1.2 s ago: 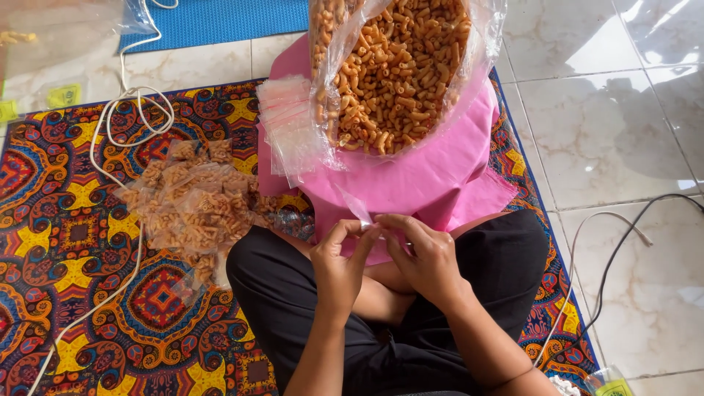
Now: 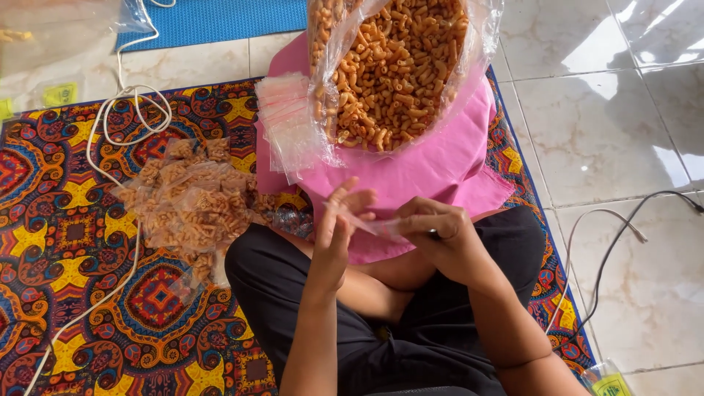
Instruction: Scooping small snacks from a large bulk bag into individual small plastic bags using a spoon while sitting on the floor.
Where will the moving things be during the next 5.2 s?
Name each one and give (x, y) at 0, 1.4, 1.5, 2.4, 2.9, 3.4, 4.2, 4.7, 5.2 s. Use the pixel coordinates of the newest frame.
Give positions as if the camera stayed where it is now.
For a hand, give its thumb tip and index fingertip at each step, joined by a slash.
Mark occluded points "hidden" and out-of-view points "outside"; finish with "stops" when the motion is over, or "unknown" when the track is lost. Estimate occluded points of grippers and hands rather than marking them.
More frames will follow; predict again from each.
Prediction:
small clear plastic zip bag: (372, 225) (390, 215) (384, 198) (377, 154) (369, 161) (374, 155) (376, 152) (374, 156) (375, 158)
metal spoon: hidden hidden hidden (429, 94) (439, 90) (445, 98) (402, 115) (460, 63) (459, 43)
left hand: (339, 215)/(356, 178) (391, 210)/(400, 192) (382, 197)/(392, 179) (363, 147)/(375, 128) (357, 154)/(371, 136) (360, 145)/(373, 131) (348, 137)/(375, 142) (361, 144)/(376, 130) (360, 147)/(375, 133)
right hand: (400, 230)/(391, 237) (400, 217)/(398, 206) (423, 187)/(415, 164) (465, 80)/(456, 83) (491, 71)/(477, 71) (500, 71)/(487, 69) (427, 93)/(414, 90) (507, 42)/(496, 40) (420, 56)/(412, 58)

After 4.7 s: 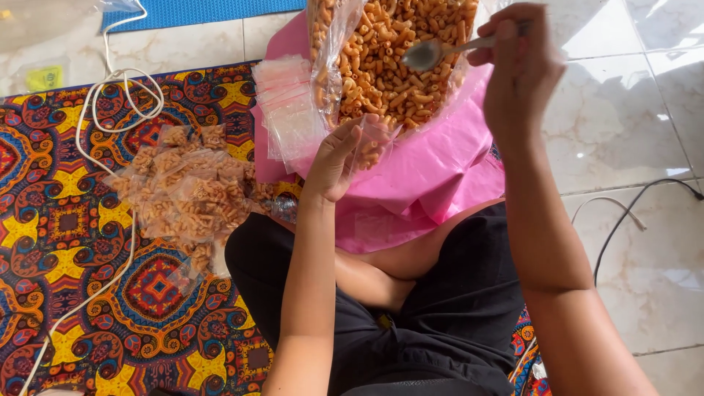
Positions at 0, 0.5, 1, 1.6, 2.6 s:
metal spoon: (460, 46) (458, 26) (457, 9) (411, 63) (421, 82)
right hand: (509, 24)/(497, 22) (418, 40)/(410, 43) (458, 27)/(452, 36) (418, 82)/(412, 80) (477, 75)/(464, 79)

